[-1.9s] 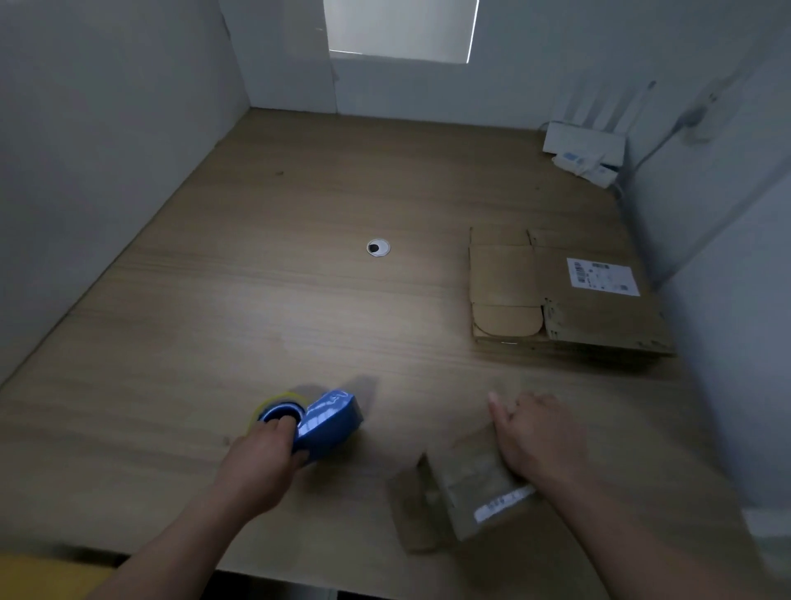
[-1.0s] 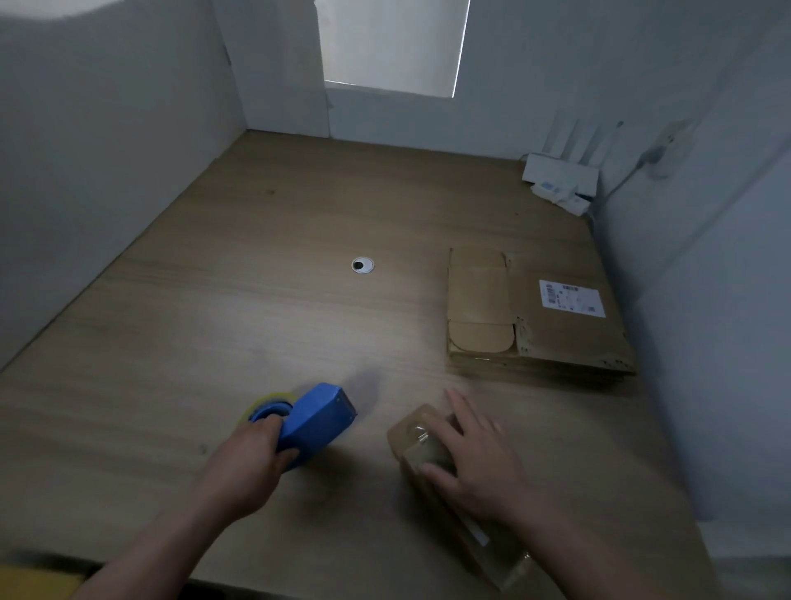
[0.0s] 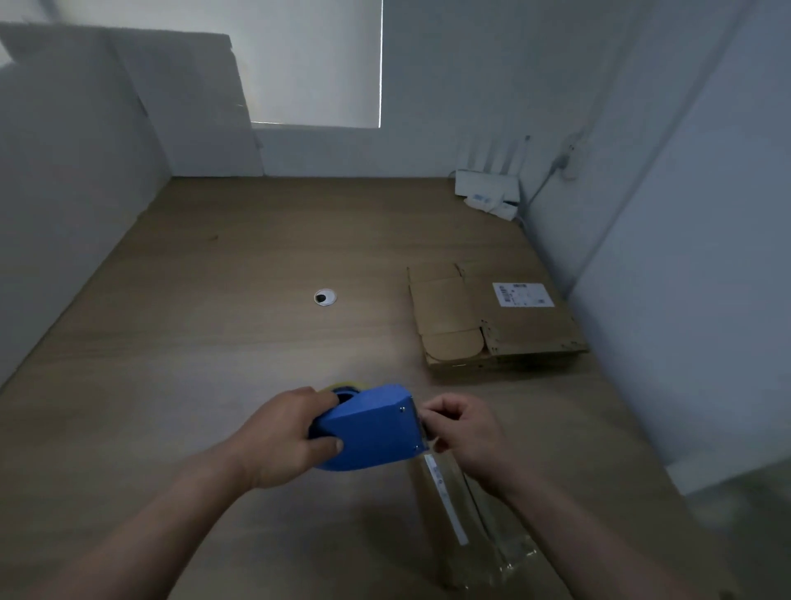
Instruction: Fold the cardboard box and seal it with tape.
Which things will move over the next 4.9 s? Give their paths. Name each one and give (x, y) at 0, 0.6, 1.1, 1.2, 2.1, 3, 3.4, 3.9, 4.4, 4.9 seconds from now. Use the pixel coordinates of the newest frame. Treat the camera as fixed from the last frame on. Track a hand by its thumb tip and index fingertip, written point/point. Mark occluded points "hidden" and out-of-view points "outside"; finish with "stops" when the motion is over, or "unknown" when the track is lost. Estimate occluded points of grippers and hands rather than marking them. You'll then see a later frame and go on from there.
blue tape dispenser: (365, 427) (372, 440) (381, 447) (383, 446) (376, 443) (381, 448) (366, 449) (376, 444) (336, 460) (338, 476)
small narrow cardboard box: (472, 513) (472, 513) (472, 513) (472, 513) (472, 513) (472, 513) (472, 513) (472, 513) (457, 501) (455, 508)
left hand: (339, 442)/(336, 432) (374, 427)/(359, 434) (387, 427)/(378, 435) (389, 426)/(379, 433) (374, 427)/(366, 433) (384, 431)/(375, 435) (370, 430)/(361, 435) (379, 427)/(370, 430) (339, 439)/(320, 453) (336, 461)/(324, 467)
right hand: (422, 414)/(415, 420) (473, 415)/(474, 426) (477, 418)/(481, 433) (479, 417)/(481, 433) (477, 412)/(482, 424) (477, 416)/(473, 427) (465, 424)/(465, 438) (477, 411)/(500, 392) (456, 415)/(459, 442) (452, 421)/(463, 419)

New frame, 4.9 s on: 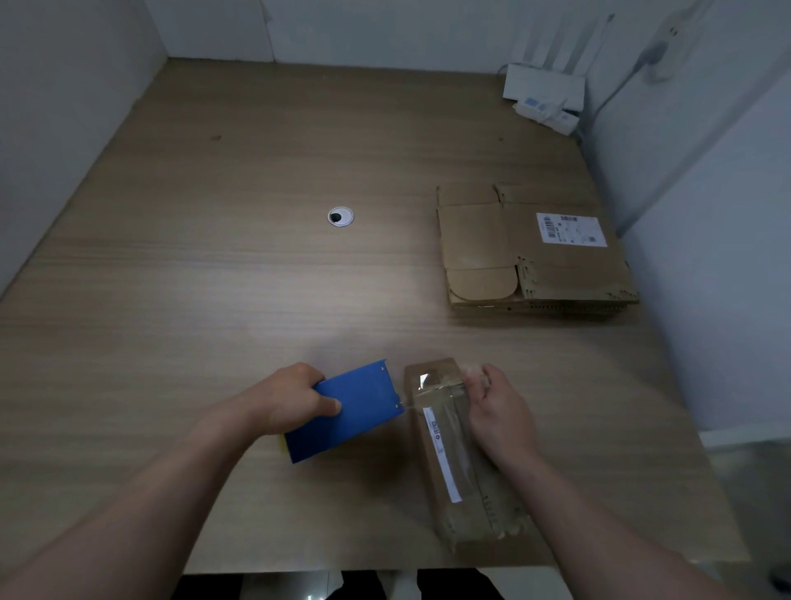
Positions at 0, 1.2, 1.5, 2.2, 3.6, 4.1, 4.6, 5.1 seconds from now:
blue tape dispenser: (344, 411) (286, 385) (293, 393) stops
small narrow cardboard box: (463, 458) (445, 454) (469, 449) (528, 440) (548, 495) (597, 468) (584, 442) (579, 439)
left hand: (340, 403)/(327, 407) (338, 415)/(326, 384) (436, 384)/(440, 383) (430, 375)/(435, 396) (455, 427)/(417, 390) (477, 395)/(449, 365) (459, 378)/(464, 390) (452, 375)/(459, 401)
right hand: (471, 369)/(482, 366) (431, 396)/(439, 375) (454, 385)/(448, 366) (476, 372)/(454, 372) (559, 440)/(566, 421) (521, 420)/(544, 439) (502, 378)/(495, 373) (485, 367)/(477, 375)

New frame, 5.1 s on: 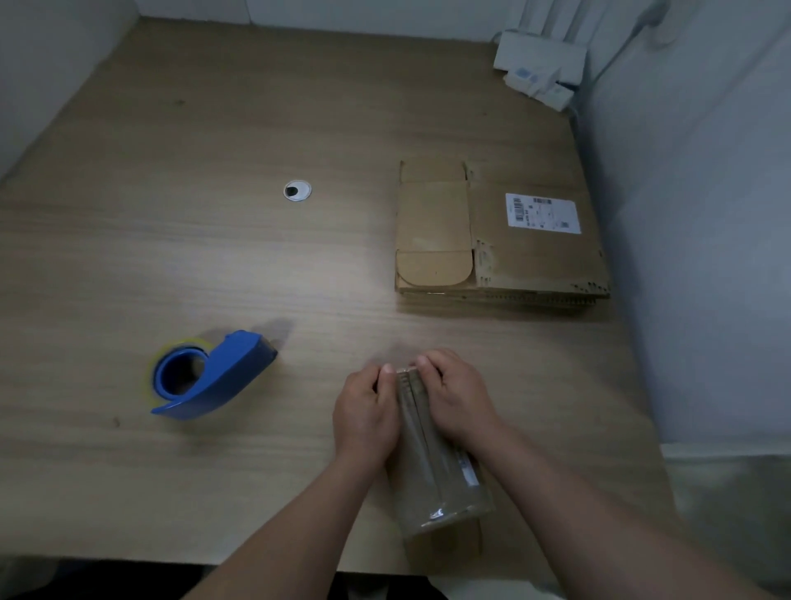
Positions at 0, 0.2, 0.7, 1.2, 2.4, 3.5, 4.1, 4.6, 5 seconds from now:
small narrow cardboard box: (433, 455) (430, 455) (415, 454) (371, 375) (366, 428) hidden hidden hidden hidden
left hand: (381, 366)/(384, 395) (377, 362)/(388, 376) (352, 355)/(389, 387) (342, 406)/(327, 356) (366, 515)/(319, 437) unknown
right hand: (420, 360)/(413, 367) (437, 358)/(428, 350) (465, 348)/(422, 401) (406, 397)/(417, 381) (407, 509)/(398, 423) unknown

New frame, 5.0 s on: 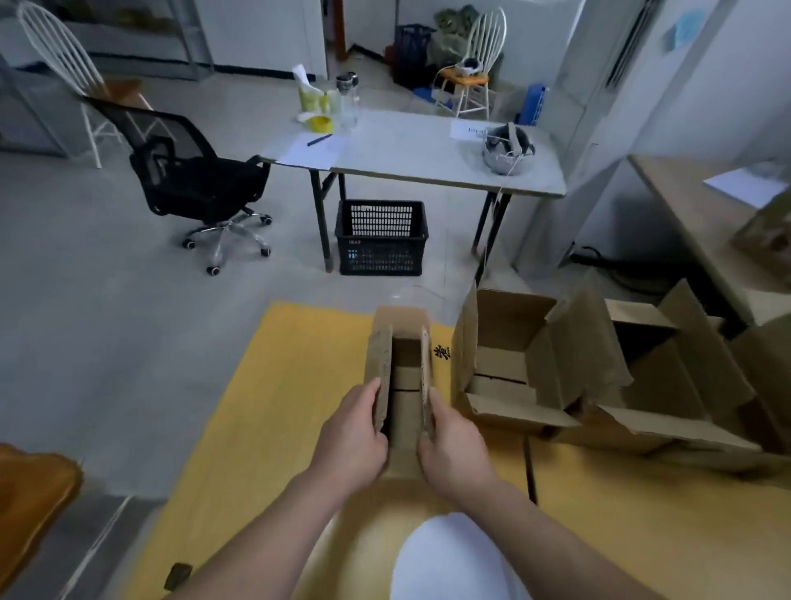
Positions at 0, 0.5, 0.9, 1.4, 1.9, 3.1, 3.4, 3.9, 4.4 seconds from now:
small narrow cardboard box: (399, 384) (419, 349) (420, 346) (419, 352) (419, 352) hidden hidden hidden hidden
left hand: (372, 429)/(379, 373) (396, 379)/(402, 336) (399, 382)/(400, 335) (417, 392)/(409, 344) outside unknown
right hand: (424, 437)/(419, 390) (438, 381)/(451, 354) (440, 381)/(453, 353) (445, 415)/(450, 383) outside unknown

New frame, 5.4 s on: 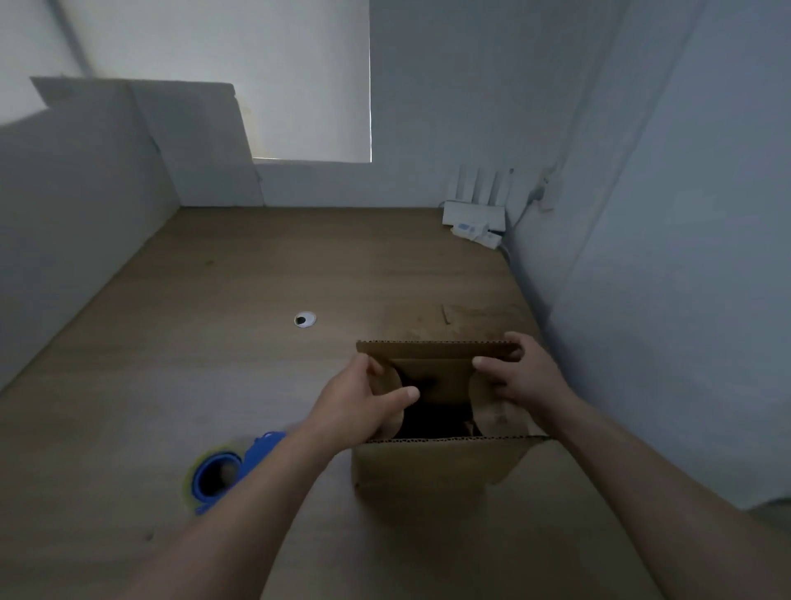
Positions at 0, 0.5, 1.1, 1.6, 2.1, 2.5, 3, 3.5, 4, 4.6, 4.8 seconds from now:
blue tape dispenser: (231, 470) (231, 470) (231, 470) (231, 470) (231, 470) (231, 470) (246, 469) (318, 395) (379, 423) (392, 422) (365, 420)
larger cardboard box with white shipping label: (442, 414) (437, 405) (418, 463) (413, 473) (411, 451) (402, 442) (395, 446) (401, 454) (411, 466) (410, 471) (415, 464)
left hand: (417, 385)/(388, 376) (406, 387)/(352, 328) (380, 434)/(355, 420) (374, 445)/(358, 432) (368, 420)/(357, 395) (334, 414)/(324, 393) (249, 489)/(233, 481) (301, 427)/(294, 410) (365, 454)/(369, 426) (381, 438)/(375, 418) (373, 419)/(350, 413)
right hand: (471, 357)/(497, 338) (483, 391)/(490, 385) (456, 438)/(464, 438) (456, 439)/(470, 448) (414, 474)/(417, 405) (403, 459)/(417, 404) (399, 462)/(414, 405) (405, 462)/(419, 405) (456, 433)/(439, 401) (448, 419)/(451, 429) (457, 414)/(455, 427)

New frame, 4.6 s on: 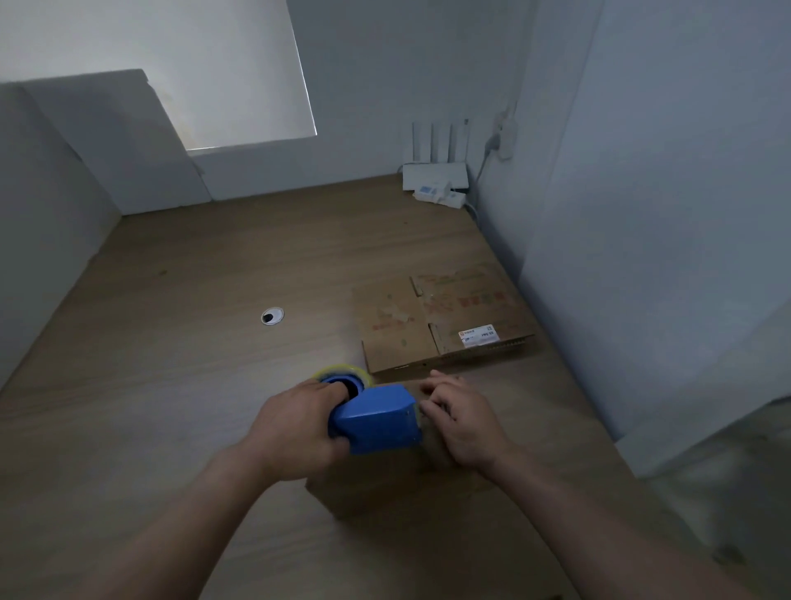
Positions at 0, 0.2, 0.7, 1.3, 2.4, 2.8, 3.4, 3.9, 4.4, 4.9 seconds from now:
blue tape dispenser: (366, 413) (337, 416) (339, 415) (363, 416) (190, 451) (216, 460) (262, 456) (233, 478) (235, 489) (235, 489)
larger cardboard box with white shipping label: (389, 460) (394, 452) (393, 449) (395, 454) (394, 445) (393, 444) (394, 441) (395, 442) (391, 444) (401, 429)
left hand: (351, 436)/(342, 416) (337, 420)/(315, 416) (366, 395)/(339, 398) (391, 405)/(361, 400) (213, 438)/(196, 450) (243, 439)/(217, 448) (272, 448)/(242, 458) (254, 494)/(228, 486) (319, 425)/(331, 426) (346, 399)/(310, 392)
right hand: (421, 402)/(423, 413) (430, 395)/(428, 409) (472, 383)/(455, 388) (484, 426)/(468, 443) (454, 397)/(449, 417) (452, 398)/(448, 419) (452, 398)/(452, 412) (455, 398)/(452, 412) (451, 399)/(436, 424) (430, 437)/(456, 394)

